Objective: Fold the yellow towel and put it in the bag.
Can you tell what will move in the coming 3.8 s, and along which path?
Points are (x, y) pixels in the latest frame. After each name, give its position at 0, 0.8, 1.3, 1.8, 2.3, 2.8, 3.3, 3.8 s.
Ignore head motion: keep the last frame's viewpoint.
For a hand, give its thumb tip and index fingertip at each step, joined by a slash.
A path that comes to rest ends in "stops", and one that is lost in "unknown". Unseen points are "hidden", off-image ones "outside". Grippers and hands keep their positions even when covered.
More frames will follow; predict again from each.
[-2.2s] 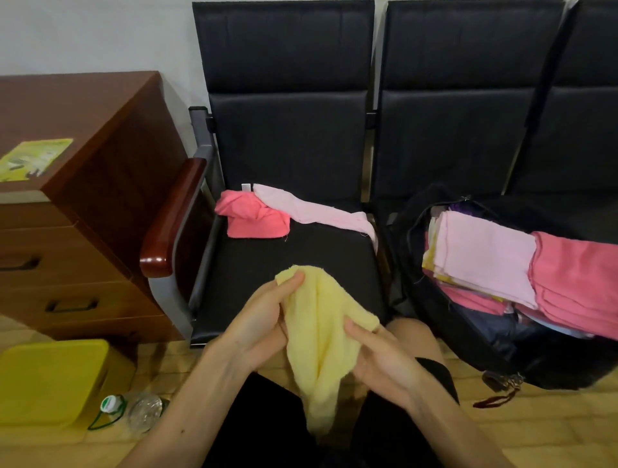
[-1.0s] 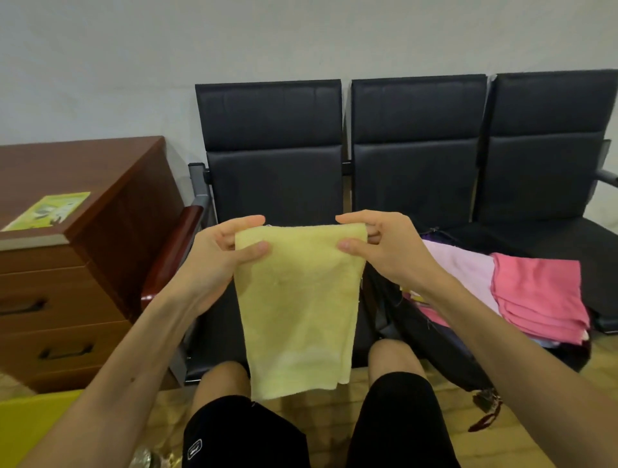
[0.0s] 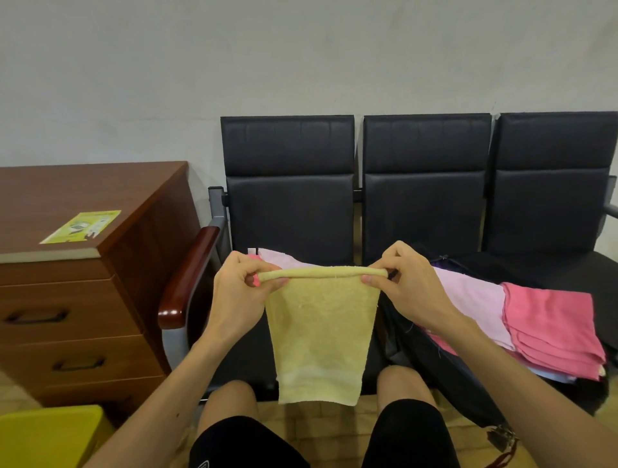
yellow towel: (322, 330) (316, 358) (329, 373) (328, 383) (326, 326) (336, 330) (336, 331) (359, 350)
left hand: (283, 279)/(281, 271) (260, 265)/(254, 270) (270, 312)/(302, 331) (298, 332)/(279, 298) (301, 288)/(293, 265) (309, 303)/(303, 287) (311, 303)/(307, 292) (314, 280)/(332, 290)
right hand: (363, 275)/(363, 274) (329, 335)/(332, 345) (354, 311)/(339, 309) (348, 344)/(381, 326) (358, 317)/(363, 275) (374, 301)/(372, 291) (378, 305)/(377, 300) (384, 328)/(372, 314)

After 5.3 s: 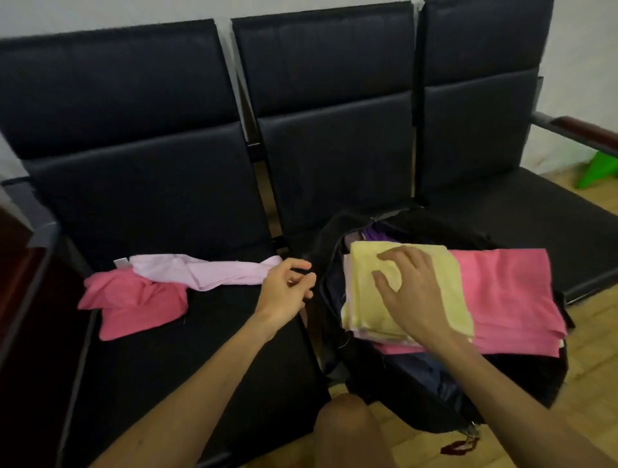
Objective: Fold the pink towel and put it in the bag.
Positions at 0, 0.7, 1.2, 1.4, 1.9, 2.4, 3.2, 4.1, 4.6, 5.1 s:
light pink towel: (205, 272) (204, 269) (211, 280) (214, 290) (147, 349) outside outside outside outside outside
left hand: (311, 275)/(310, 267) (247, 272)/(252, 266) (226, 307)/(234, 309) (222, 305)/(228, 308) (59, 195)/(66, 206) unknown
right hand: (378, 274)/(382, 259) (278, 275)/(278, 264) (265, 311)/(275, 294) (253, 337)/(266, 314) (161, 237)/(207, 235) unknown

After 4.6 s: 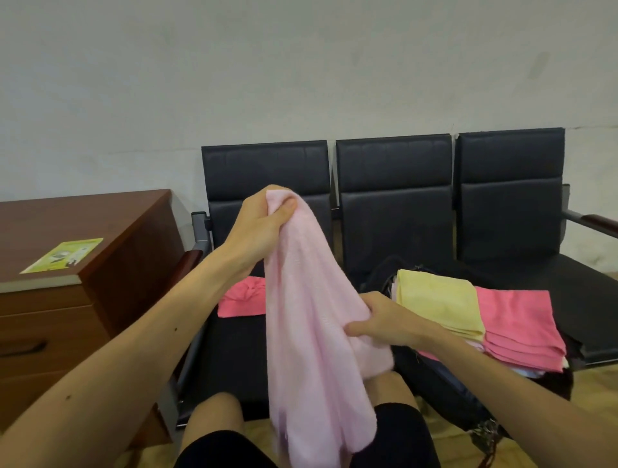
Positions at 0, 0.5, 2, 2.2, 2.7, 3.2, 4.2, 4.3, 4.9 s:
light pink towel: (314, 338) (314, 364) (313, 432) (310, 409) (314, 393) (310, 396) (316, 368) (320, 369) (295, 410)
left hand: (288, 198)/(300, 198) (239, 290)/(247, 293) (310, 381)/(319, 390) (306, 349)/(314, 356) (318, 364)/(317, 356) (297, 339)/(308, 348) (271, 333)/(301, 335) (297, 355)/(312, 347) (290, 357)/(299, 361)
right hand: (339, 328)/(336, 315) (373, 333)/(386, 333) (312, 380)/(309, 388) (310, 342)/(308, 351) (310, 346)/(304, 352) (321, 348)/(329, 338) (323, 307)/(311, 314) (329, 304)/(319, 312) (319, 361)/(297, 383)

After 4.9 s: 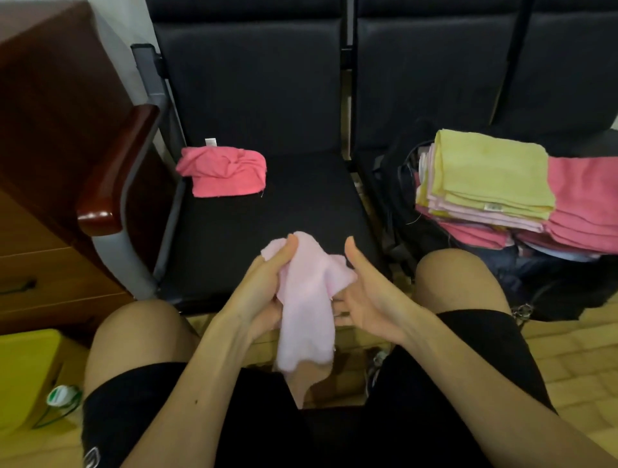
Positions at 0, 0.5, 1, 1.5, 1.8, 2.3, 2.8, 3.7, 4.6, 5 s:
light pink towel: (307, 304) (316, 312) (340, 302) (316, 317) (313, 310) (328, 311) (323, 301) (328, 293) (299, 295) (327, 306)
left hand: (297, 238)/(310, 244) (282, 252)/(292, 252) (341, 306)/(338, 275) (306, 258)/(327, 258) (300, 261)/(309, 264) (288, 264)/(268, 238) (283, 267)/(279, 251) (286, 246)/(287, 245) (253, 225)/(263, 221) (271, 230)/(301, 237)
right hand: (341, 243)/(306, 271) (336, 281)/(317, 280) (386, 234)/(356, 232) (359, 245)/(315, 280) (345, 261)/(329, 261) (354, 269)/(370, 249) (362, 264)/(359, 252) (357, 269)/(360, 267) (319, 299)/(317, 313) (361, 242)/(316, 249)

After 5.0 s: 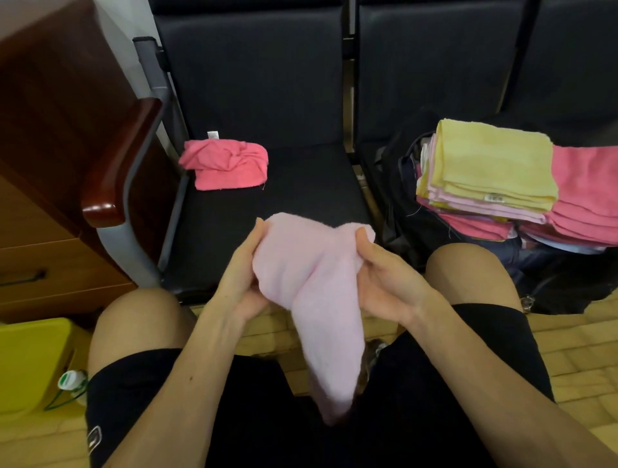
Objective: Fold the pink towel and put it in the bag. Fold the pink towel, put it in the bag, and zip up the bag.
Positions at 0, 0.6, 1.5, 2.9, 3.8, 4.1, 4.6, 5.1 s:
light pink towel: (321, 294) (349, 273) (313, 294) (376, 215) outside (600, 186) (594, 184) (594, 184)
left hand: (267, 220)/(297, 227) (329, 268)/(340, 263) (289, 248)/(270, 224) (376, 122)/(385, 146) (576, 151)/(595, 147) (555, 173)/(559, 167) (495, 138)/(501, 136) (248, 195)/(250, 191)
right hand: (351, 231)/(310, 239) (392, 212)/(354, 209) (336, 282)/(343, 254) (416, 238)/(388, 214) outside outside (550, 145)/(570, 120) (285, 203)/(282, 192)

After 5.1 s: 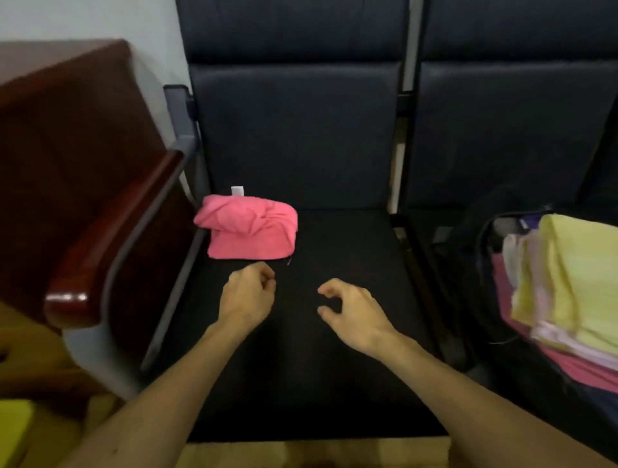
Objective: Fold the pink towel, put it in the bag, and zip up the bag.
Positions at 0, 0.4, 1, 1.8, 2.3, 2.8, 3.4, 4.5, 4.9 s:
coral pink towel: (248, 227) (248, 227) (275, 290) (321, 369) (328, 388) (326, 416) (327, 457) (369, 445) (376, 467)
left hand: (271, 282)/(273, 276) (269, 251)/(274, 241) (304, 344)/(315, 343) (274, 299)/(258, 289) (305, 299)/(323, 292) (327, 325)/(332, 329) (285, 349)/(291, 365) (278, 377)/(294, 378) (391, 420)/(420, 417)
right hand: (319, 306)/(316, 286) (289, 264)/(283, 242) (310, 312)/(321, 310) (341, 372)/(356, 336) (296, 273)/(296, 254) (354, 357)/(365, 379) outside (496, 434)/(497, 457) (441, 410)/(414, 412)

